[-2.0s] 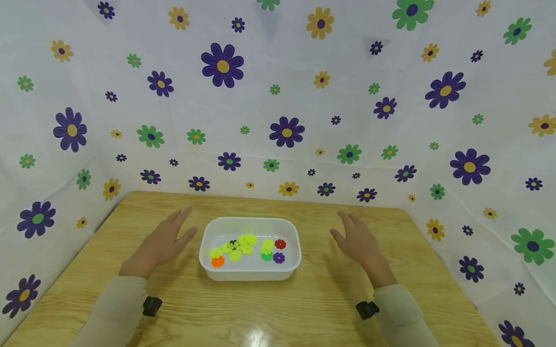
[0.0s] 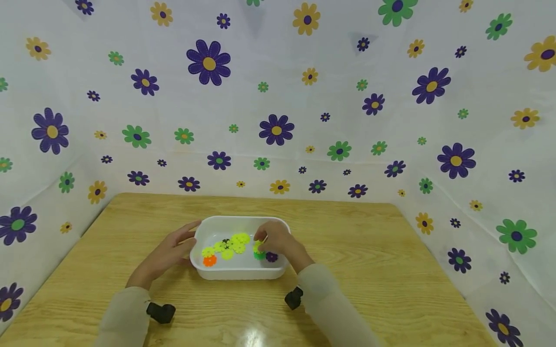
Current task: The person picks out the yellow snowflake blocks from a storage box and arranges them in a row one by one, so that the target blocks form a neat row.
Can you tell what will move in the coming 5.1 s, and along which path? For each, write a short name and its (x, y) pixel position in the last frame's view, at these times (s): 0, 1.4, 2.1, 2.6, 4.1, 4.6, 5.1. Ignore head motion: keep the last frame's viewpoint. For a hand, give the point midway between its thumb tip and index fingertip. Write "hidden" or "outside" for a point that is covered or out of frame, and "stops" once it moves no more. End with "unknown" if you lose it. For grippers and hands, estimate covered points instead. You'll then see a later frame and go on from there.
yellow snowflake block: (257, 250) (267, 241) (292, 233) (305, 237) (304, 249) stops
right hand: (260, 244) (269, 234) (294, 227) (306, 231) (307, 243) stops

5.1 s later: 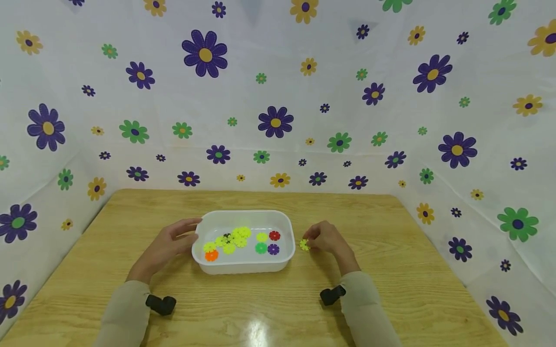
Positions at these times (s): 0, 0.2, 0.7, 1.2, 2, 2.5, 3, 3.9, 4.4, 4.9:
right hand: (307, 239) (307, 240) (307, 240) (308, 241) (299, 219) (281, 219) (267, 225) (262, 235) stops

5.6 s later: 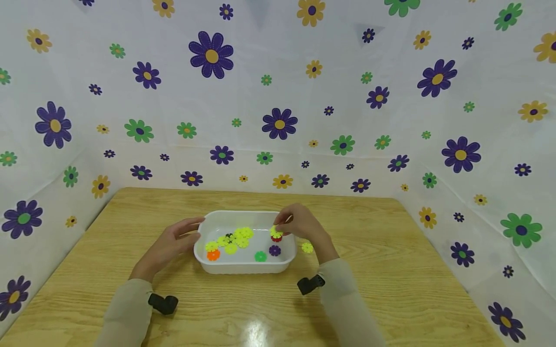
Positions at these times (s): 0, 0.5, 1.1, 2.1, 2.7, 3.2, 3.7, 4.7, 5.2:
yellow snowflake block: (276, 232) (296, 231) (316, 238) (319, 247) stops
right hand: (278, 226) (298, 225) (317, 232) (321, 242) (321, 242) (320, 241) (316, 230) (261, 231) (247, 238)

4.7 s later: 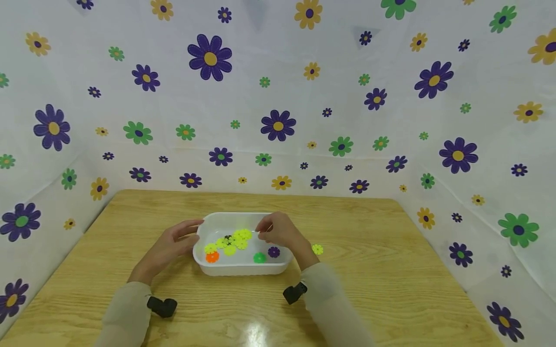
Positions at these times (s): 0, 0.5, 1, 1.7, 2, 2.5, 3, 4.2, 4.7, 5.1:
yellow snowflake block: (241, 244) (241, 244) (241, 246) (247, 249) (259, 241) (280, 234) (298, 233) (321, 238) (328, 244) (329, 246)
right hand: (260, 232) (246, 239) (244, 245) (248, 241) (260, 235) (282, 229) (300, 229) (323, 234) (330, 238) (331, 241)

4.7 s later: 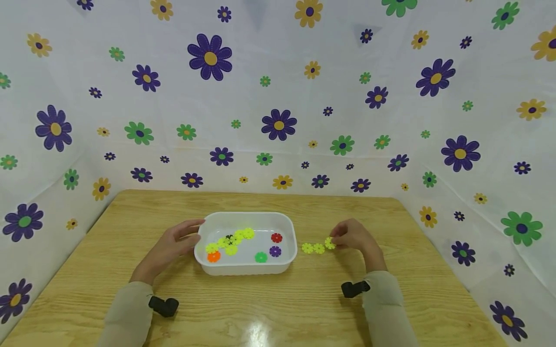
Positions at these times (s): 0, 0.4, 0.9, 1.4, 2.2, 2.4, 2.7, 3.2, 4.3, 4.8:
right hand: (332, 237) (332, 241) (332, 242) (333, 242) (334, 241) (334, 243) (334, 244) (333, 243) (305, 222) (269, 227)

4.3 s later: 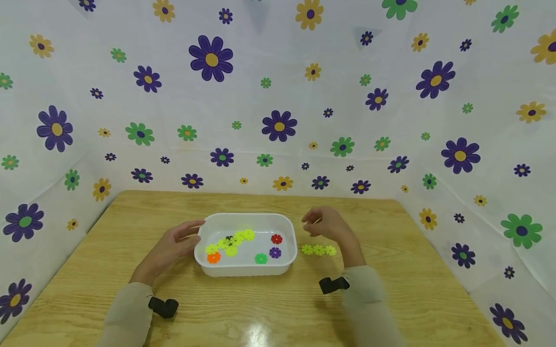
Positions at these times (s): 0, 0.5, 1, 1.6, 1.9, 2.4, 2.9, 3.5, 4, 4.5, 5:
yellow snowflake block: (248, 235) (248, 235) (248, 235) (248, 239) (250, 236) (254, 232) (271, 228) (297, 229) (314, 232) (324, 233) (330, 234)
right hand: (305, 223) (269, 228) (251, 232) (253, 237) (254, 231) (258, 228) (275, 225) (299, 224) (317, 226) (326, 228) (332, 229)

